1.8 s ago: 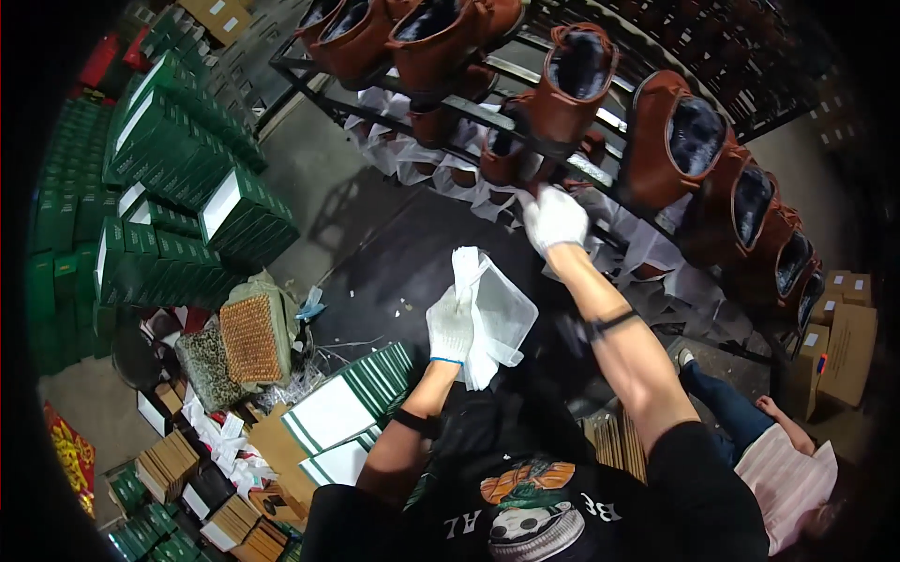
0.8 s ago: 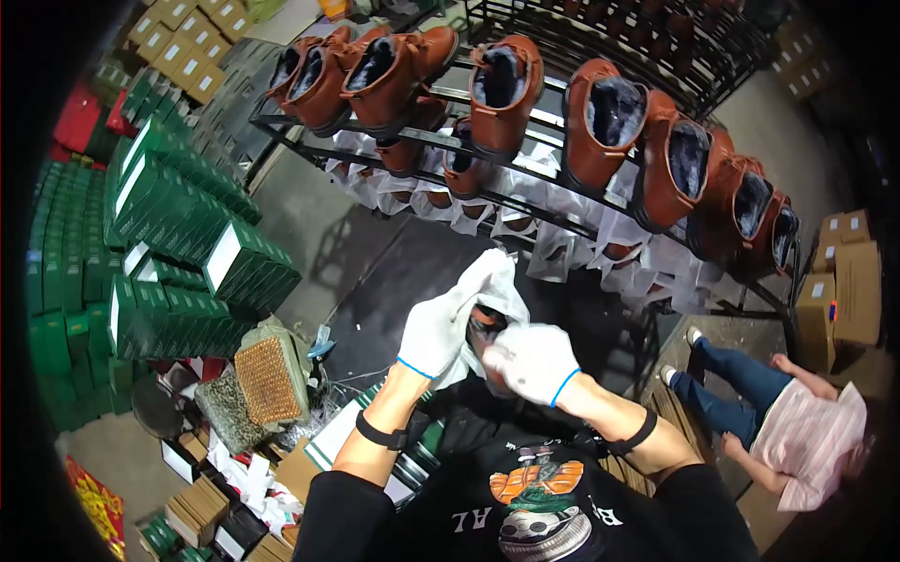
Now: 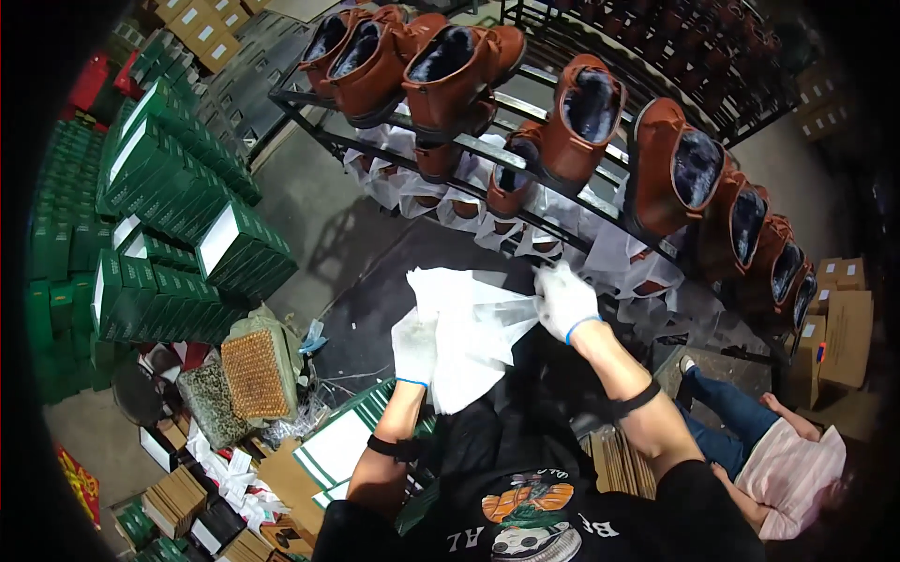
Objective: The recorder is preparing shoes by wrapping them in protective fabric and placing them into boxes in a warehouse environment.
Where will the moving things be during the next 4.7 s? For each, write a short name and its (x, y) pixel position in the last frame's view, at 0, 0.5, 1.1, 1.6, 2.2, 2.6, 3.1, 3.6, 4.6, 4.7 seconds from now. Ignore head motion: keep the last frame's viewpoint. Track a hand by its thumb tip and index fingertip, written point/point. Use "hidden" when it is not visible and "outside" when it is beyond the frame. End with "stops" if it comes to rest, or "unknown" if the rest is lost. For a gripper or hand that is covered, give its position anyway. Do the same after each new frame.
stack of white fabric bags: (464, 334) (432, 319) (475, 302) (502, 327) (471, 307) (426, 299) (395, 301) (469, 269) (418, 289) (388, 283)
brown leather shoe: (515, 171) (513, 325) (529, 361) (542, 368) (570, 243) hidden hidden hidden hidden hidden
brown leather shoe: (440, 155) (440, 155) (440, 155) (440, 155) (440, 155) (441, 160) (478, 293) (495, 320) hidden hidden
left hand: (441, 311)/(437, 309) (415, 300)/(417, 308) (484, 301)/(485, 292) (509, 345)/(508, 334) (442, 290)/(447, 296) (390, 278)/(399, 286) (378, 282)/(384, 290) (460, 282)/(465, 270) (397, 282)/(399, 287) (350, 271)/(360, 273)
right hand: (538, 299)/(544, 285) (568, 317)/(553, 313) (538, 364)/(545, 372) (548, 364)/(550, 365) (534, 263)/(548, 254) (438, 208)/(449, 181) (521, 270)/(510, 280) (497, 354)/(510, 355) (444, 287)/(451, 279) (417, 217)/(421, 192)

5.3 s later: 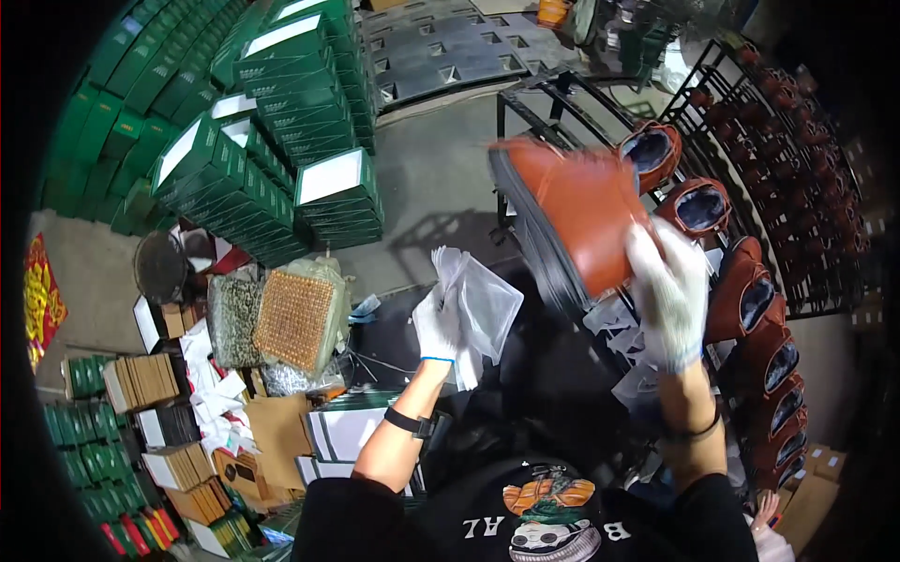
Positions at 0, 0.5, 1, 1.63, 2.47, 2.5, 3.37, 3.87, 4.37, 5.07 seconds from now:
stack of white fabric bags: (475, 309) (503, 322) (481, 317) (460, 255) (502, 313) (505, 314) (492, 236) (532, 320) (525, 341) (573, 354)
brown leather shoe: (570, 218) (538, 372) (529, 340) (591, 121) stops
brown leather shoe: (650, 155) (650, 155) (650, 155) (650, 155) (557, 374) (559, 374) (621, 196) (631, 192) stops
brown leather shoe: (695, 208) (695, 208) (695, 208) (695, 208) (695, 208) (695, 208) (695, 208) (695, 208) (644, 416) (597, 390)
white fabric bag: hidden hidden (530, 287) (611, 85) stops
white fabric bag: hidden hidden hidden hidden hidden hidden (630, 150) (660, 154) stops
left hand: (450, 290)/(447, 294) (501, 321)/(503, 309) (482, 332)/(484, 321) (447, 257)/(455, 259) (501, 309)/(499, 307) (508, 309)/(504, 308) (472, 212)/(486, 215) (500, 280)/(504, 289) (521, 309)/(520, 301) (586, 345)/(588, 332)
right hand: (629, 233)/(622, 238) (527, 413)/(543, 409) (542, 329)/(539, 334) (463, 293)/(472, 288) (588, 400)/(587, 398) (568, 407)/(574, 402) (607, 219)/(617, 219) (623, 292)/(646, 268) (690, 417)/(674, 415) (584, 415)/(586, 410)

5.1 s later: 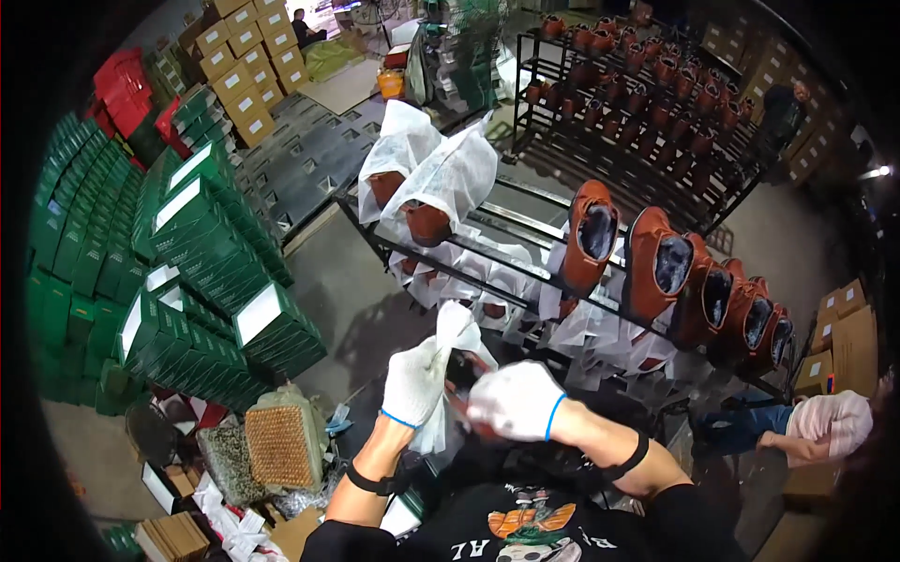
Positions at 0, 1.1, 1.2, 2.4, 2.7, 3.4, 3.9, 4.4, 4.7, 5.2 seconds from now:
stack of white fabric bags: (443, 365) (496, 384) (501, 389) (505, 443) (511, 389) (554, 416) (569, 436) (567, 436) (575, 480) (583, 378)
brown leather shoe: (467, 382) (496, 255) stops
brown leather shoe: (591, 236) (594, 228) (599, 226) (564, 383) (580, 269) stops
brown leather shoe: (657, 264) (657, 264) (657, 264) (657, 264) (657, 264) (672, 352) (627, 422) (596, 425) (604, 441) (621, 313)
white fabric bag: (461, 334) (512, 203) stops
white fabric bag: hidden hidden hidden (568, 313) (578, 221) stops
white fabric bag: hidden hidden hidden hidden hidden hidden hidden (602, 383) (609, 379) (641, 263)
left hand: (448, 353)/(449, 343) (468, 364)/(467, 361) (473, 365)/(473, 361) (498, 392)/(505, 393) (493, 360)/(502, 357) (532, 395)/(531, 384) (571, 402)/(571, 395) (576, 398)/(575, 388) (594, 420)/(594, 411) (571, 373)/(581, 377)
right hand: (474, 408)/(483, 405) (572, 273)/(587, 250) (576, 268)/(588, 253) (595, 365)/(594, 355) (541, 352)/(545, 342) (707, 370)/(701, 367) (616, 461)/(619, 455) (588, 466)/(592, 459) (621, 429)/(624, 422) (591, 402)/(596, 395)

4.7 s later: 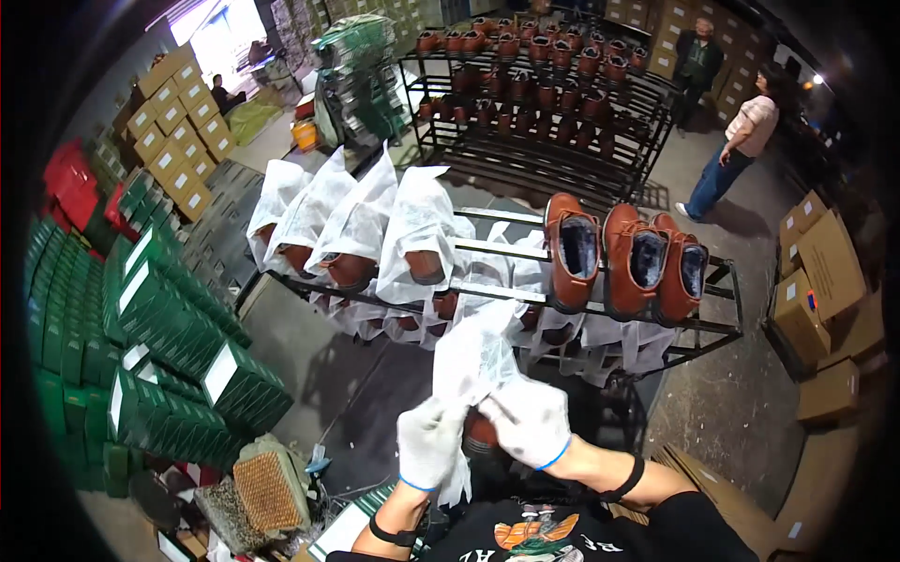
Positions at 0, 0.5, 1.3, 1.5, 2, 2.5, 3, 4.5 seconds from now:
stack of white fabric bags: (456, 464) (449, 362) (488, 411) (485, 398) (509, 405) (516, 392) (530, 377) (562, 491)
brown leather shoe: (481, 421) (479, 292) stops
brown leather shoe: (571, 250) (571, 250) (595, 407) (554, 430) (602, 416) (554, 432) (557, 429) (569, 430)
white fabric bag: (475, 358) (494, 238) stops
left hand: (459, 401)/(461, 393) (433, 360)/(448, 362) (466, 393)/(466, 387) (485, 400)/(484, 400) (484, 393)/(482, 395) (508, 391)/(499, 396) (525, 392)/(515, 397) (548, 433)/(542, 447)
right hand: (487, 405)/(490, 398) (462, 385)/(471, 377) (660, 377)/(645, 372) (582, 443)/(591, 436) (650, 417)/(637, 400) (557, 446)/(562, 443) (558, 452)/(573, 452) (579, 424)/(584, 428)

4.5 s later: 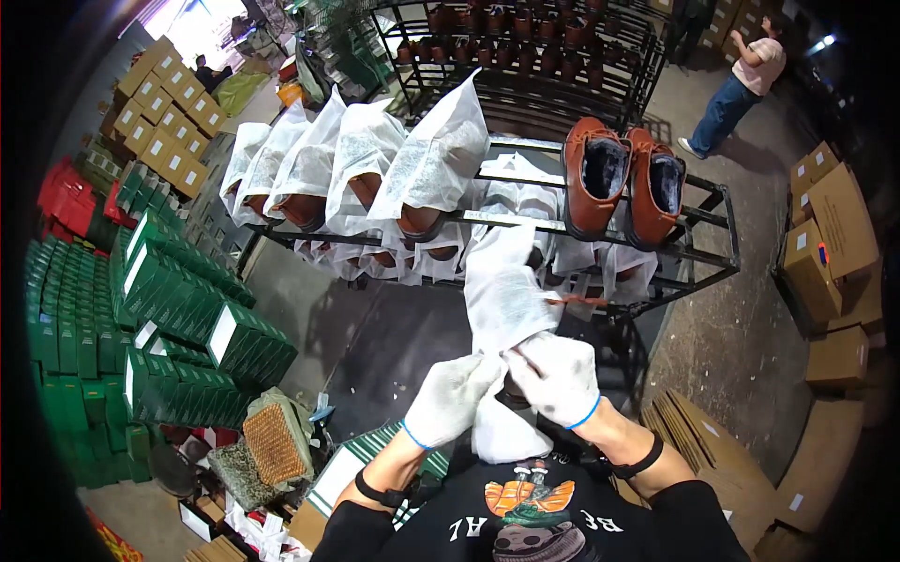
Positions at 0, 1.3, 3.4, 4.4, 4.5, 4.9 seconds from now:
stack of white fabric bags: (503, 429) (471, 373) (491, 334) (534, 315) (542, 315) (529, 368)
brown leather shoe: (515, 358) (537, 298) (488, 201) stops
brown leather shoe: (595, 174) (595, 174) (588, 370) (563, 362) (556, 359) (557, 366)
white fabric bag: (503, 292) (531, 230) (498, 150) stops
left hand: (485, 360)/(483, 376) (453, 316)/(459, 312) (476, 308)/(477, 305) (531, 318)/(528, 317) (537, 318)/(535, 317) (534, 325)/(538, 326)
right hand: (522, 351)/(531, 357) (579, 298)/(577, 295) (647, 385)/(638, 374) (557, 379)/(572, 389) (550, 406)/(566, 409) (559, 423)/(577, 422)

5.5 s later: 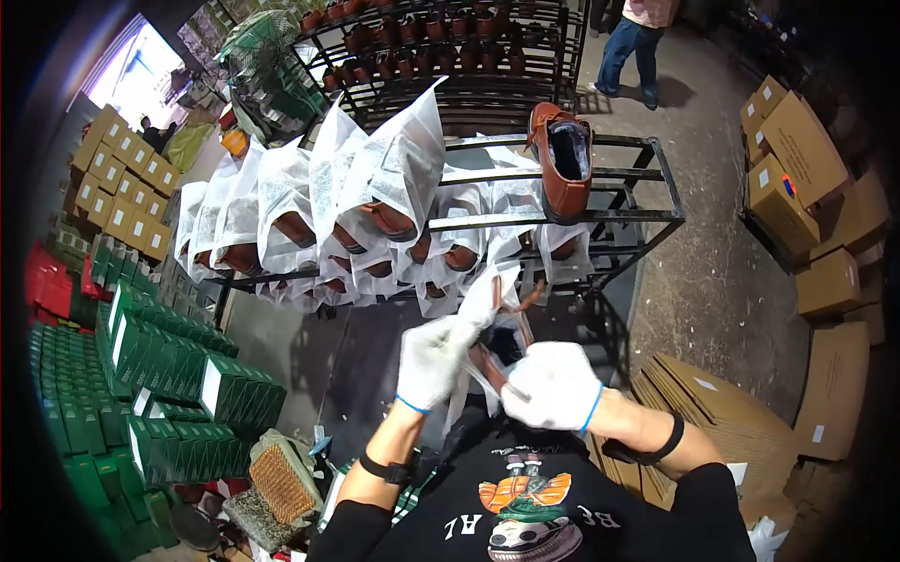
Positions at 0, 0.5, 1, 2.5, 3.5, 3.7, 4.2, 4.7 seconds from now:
stack of white fabric bags: (471, 337) (473, 310) (421, 320) hidden hidden hidden hidden hidden
brown leather shoe: (503, 351) (506, 324) (505, 187) (473, 175) stops
brown leather shoe: (562, 160) (562, 160) (562, 160) (558, 364) (569, 361) (579, 344) (607, 335) (579, 372)
white fabric bag: (495, 288) (483, 270) (484, 150) (493, 136) stops
white fabric bag: hidden hidden hidden (507, 310) (536, 314) (546, 295) (594, 275) (556, 303)
left hand: (474, 327)/(477, 324) (481, 331)/(485, 334) (364, 339)/(389, 337) (490, 313)/(493, 307) (528, 339)/(527, 318) (518, 338)/(517, 330) (565, 322)/(571, 316) (548, 322)/(545, 323)
right hand: (514, 391)/(530, 390) (500, 379)/(517, 380) (479, 237)/(492, 235) (590, 382)/(590, 381) (566, 394)/(578, 396) (570, 392)/(581, 395) (575, 397)/(590, 399) (575, 409)/(594, 413)

